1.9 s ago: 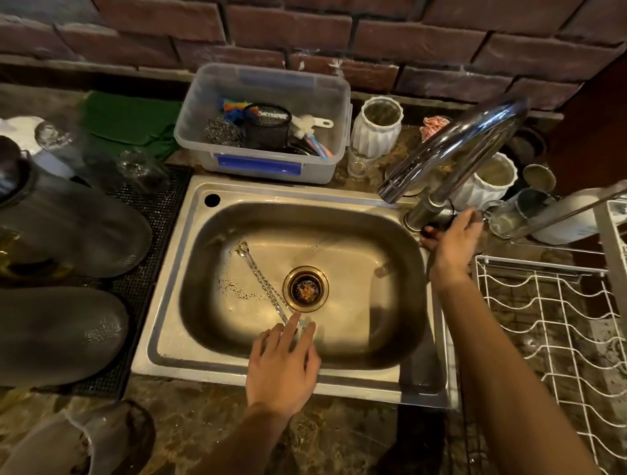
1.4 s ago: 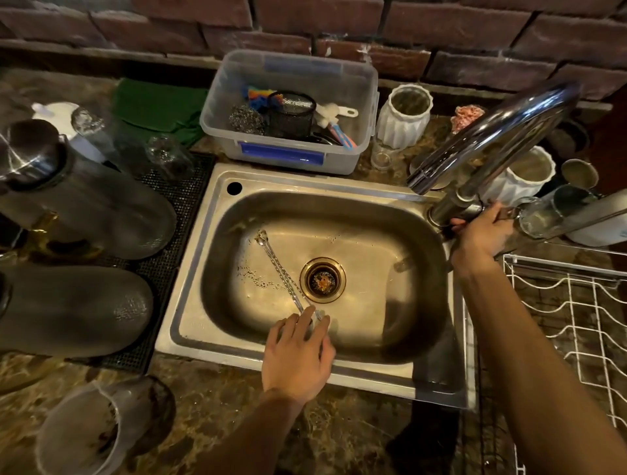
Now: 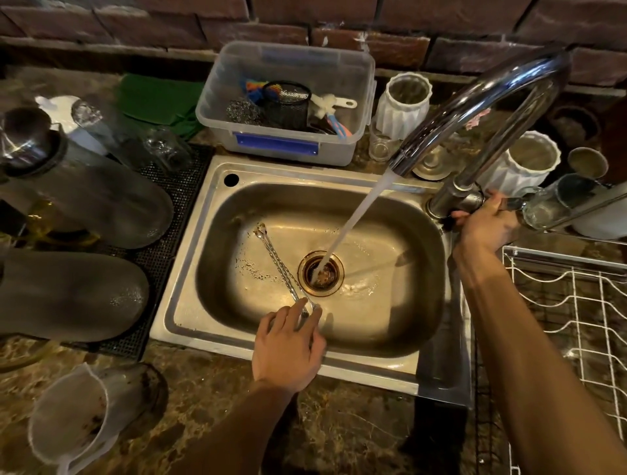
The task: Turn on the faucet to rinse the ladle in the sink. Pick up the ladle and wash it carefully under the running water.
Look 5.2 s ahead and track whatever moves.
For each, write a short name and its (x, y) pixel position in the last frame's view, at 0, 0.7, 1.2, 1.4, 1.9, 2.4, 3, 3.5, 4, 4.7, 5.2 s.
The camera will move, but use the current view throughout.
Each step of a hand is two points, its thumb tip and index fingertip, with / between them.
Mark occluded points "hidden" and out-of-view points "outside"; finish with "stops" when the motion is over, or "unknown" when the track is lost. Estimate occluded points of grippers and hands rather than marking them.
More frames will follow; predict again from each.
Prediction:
twisted metal bar spoon with fork end: (283, 266) (283, 266) (283, 266) (283, 266) (281, 267) (281, 265) (305, 275) (329, 284) (333, 289) (348, 302) (363, 316)
left hand: (316, 333)/(318, 311) (317, 330)/(318, 313) (308, 327)/(309, 305) (271, 309)/(272, 289) (267, 304)/(261, 283) (265, 306)/(257, 277) (266, 303)/(269, 289) (310, 271)/(316, 268) (320, 273)/(324, 264) (333, 270)/(339, 268) (332, 270)/(331, 260)
right hand: (501, 193)/(488, 202) (445, 238)/(448, 232) (340, 293)/(333, 290) (316, 298)/(309, 300) (278, 260)/(281, 263) (279, 257)/(279, 262) (300, 266)/(298, 269) (323, 277)/(315, 277) (328, 286)/(321, 290) (345, 302)/(339, 303) (368, 322)/(353, 328)

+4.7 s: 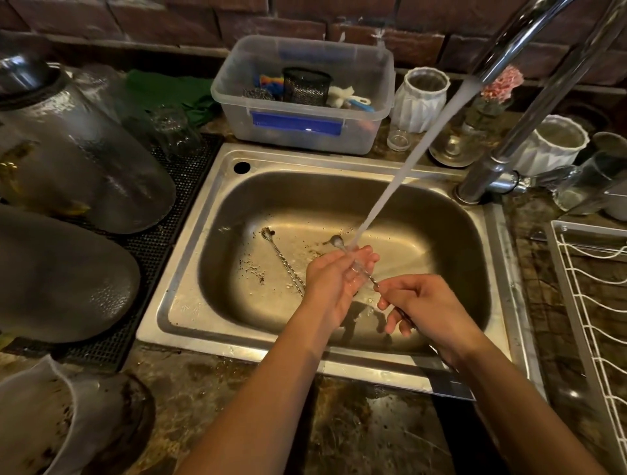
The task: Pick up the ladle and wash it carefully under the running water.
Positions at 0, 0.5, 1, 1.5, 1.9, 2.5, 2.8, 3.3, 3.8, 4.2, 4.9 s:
twisted metal bar spoon with fork end: (382, 292) (401, 306) (412, 310) (407, 311) (391, 297) (362, 266) (354, 257) (343, 235) (325, 218) (310, 208) (319, 221)
left hand: (362, 255)/(371, 250) (362, 255)/(359, 245) (375, 258)/(369, 243) (349, 243)/(358, 243) (356, 244)/(361, 241) (363, 249)/(361, 240) (359, 248)/(356, 231) (346, 222)/(342, 208) (325, 208)/(320, 192) (309, 197)/(305, 185) (313, 213)/(313, 197)
right hand: (380, 290)/(372, 291) (411, 310)/(393, 320) (423, 325)/(411, 319) (419, 325)/(406, 317) (402, 309)/(391, 302) (373, 280)/(363, 268) (365, 273)/(354, 261) (375, 224)/(341, 240) (361, 209)/(327, 229) (360, 204)/(322, 221) (371, 213)/(332, 231)

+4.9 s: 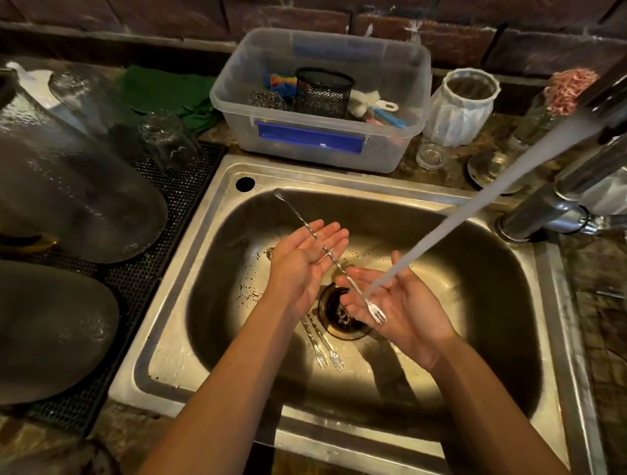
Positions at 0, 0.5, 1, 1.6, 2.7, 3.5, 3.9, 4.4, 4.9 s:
twisted metal bar spoon with fork end: (330, 255) (358, 286) (379, 316) (418, 344) (414, 358) (362, 301) (347, 301) (394, 304) (397, 302)
left hand: (324, 244)/(325, 224) (346, 270)/(349, 249) (363, 287)/(369, 273) (359, 271)/(371, 265) (349, 276)/(348, 273) (354, 276)/(356, 274) (338, 279)/(336, 272) (309, 290)/(317, 283) (280, 289)/(287, 285)
right hand: (394, 251)/(346, 271) (406, 285)/(367, 298) (393, 351)/(384, 325) (463, 403)/(435, 374) (461, 405)/(432, 386) (359, 292)/(357, 301) (347, 303)/(342, 310) (399, 308)/(393, 309) (386, 299)/(392, 291)

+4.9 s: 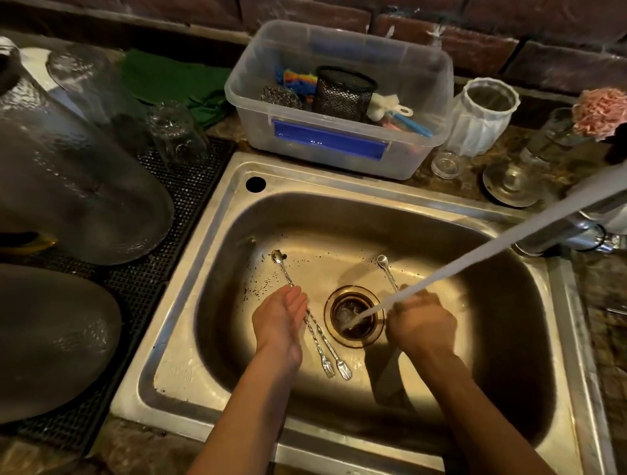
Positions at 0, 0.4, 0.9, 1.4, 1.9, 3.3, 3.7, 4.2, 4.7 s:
twisted metal bar spoon with fork end: (311, 316) (300, 308) (307, 305) (341, 305) (372, 326) (440, 403) (455, 420) (468, 428) (440, 400)
left hand: (289, 294)/(295, 290) (272, 302)/(278, 294) (278, 298)/(284, 289) (334, 294)/(344, 289) (361, 297)/(367, 287) (376, 323)/(382, 309) (374, 309)/(382, 299) (381, 312)/(386, 303) (381, 304)/(384, 300)
right hand: (395, 308)/(401, 299) (291, 304)/(303, 300) (307, 300)/(307, 303) (337, 304)/(332, 309) (360, 320)/(354, 325) (420, 380)/(416, 409) (420, 381)/(404, 379) (432, 400)/(421, 385) (417, 378)/(405, 383)

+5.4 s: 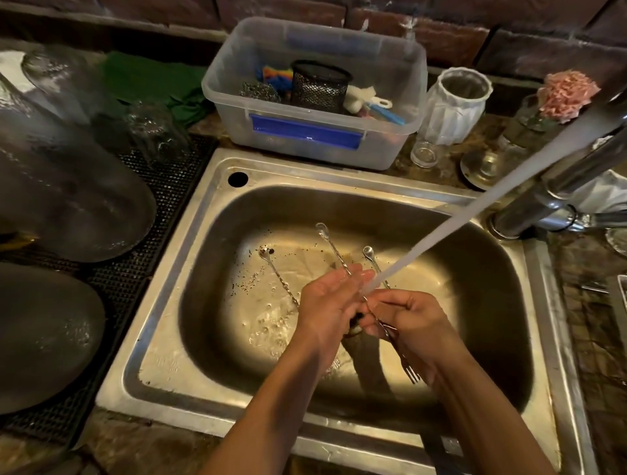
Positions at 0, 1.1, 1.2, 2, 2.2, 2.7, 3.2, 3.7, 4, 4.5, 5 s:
twisted metal bar spoon with fork end: (365, 299) (328, 247) (324, 244) (335, 266) (346, 278) (374, 302) (409, 333) (408, 348) (383, 338) (393, 313) (402, 312)
left hand: (368, 273)/(368, 268) (314, 228)/(319, 216) (310, 228)/(315, 214) (318, 247)/(325, 230) (328, 258)/(335, 242) (354, 279)/(365, 270) (358, 280)/(371, 277) (365, 293)/(375, 289) (349, 281)/(360, 280) (327, 282)/(332, 280) (280, 283)/(301, 285)
right hand: (368, 306)/(359, 304) (372, 265)/(345, 259) (372, 265)/(347, 257) (365, 304)/(349, 290) (380, 318)/(361, 299) (417, 351)/(395, 330) (476, 399)/(448, 375) (420, 363)/(412, 361) (381, 333)/(384, 348) (391, 307)/(388, 314) (406, 306)/(407, 309)

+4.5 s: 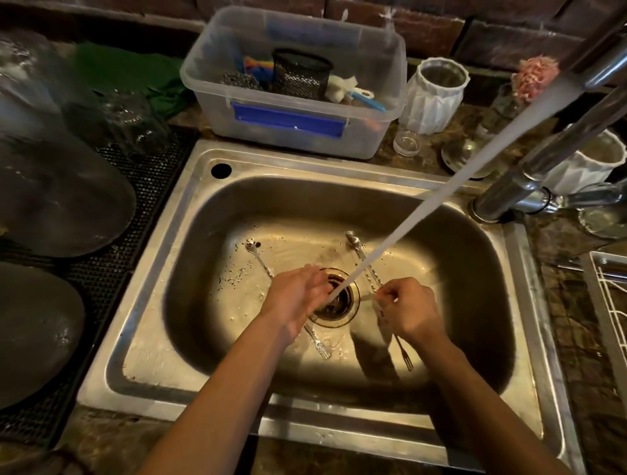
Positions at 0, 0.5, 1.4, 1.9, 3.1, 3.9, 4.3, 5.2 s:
twisted metal bar spoon with fork end: (272, 276) (272, 276) (273, 287) (315, 287) (399, 346) (454, 417) (470, 401) (407, 331)
left hand: (314, 271)/(320, 269) (267, 275)/(289, 276) (242, 280)/(259, 272) (315, 269)/(306, 260) (348, 288)/(358, 280) (356, 294)/(359, 284) (366, 289)/(365, 278) (355, 269)/(365, 268)
right hand: (378, 294)/(375, 301) (394, 293)/(395, 297) (285, 293)/(284, 296) (313, 286)/(310, 285) (372, 331)/(366, 321) (411, 375)/(391, 372) (409, 375)/(398, 361) (372, 326)/(365, 313)

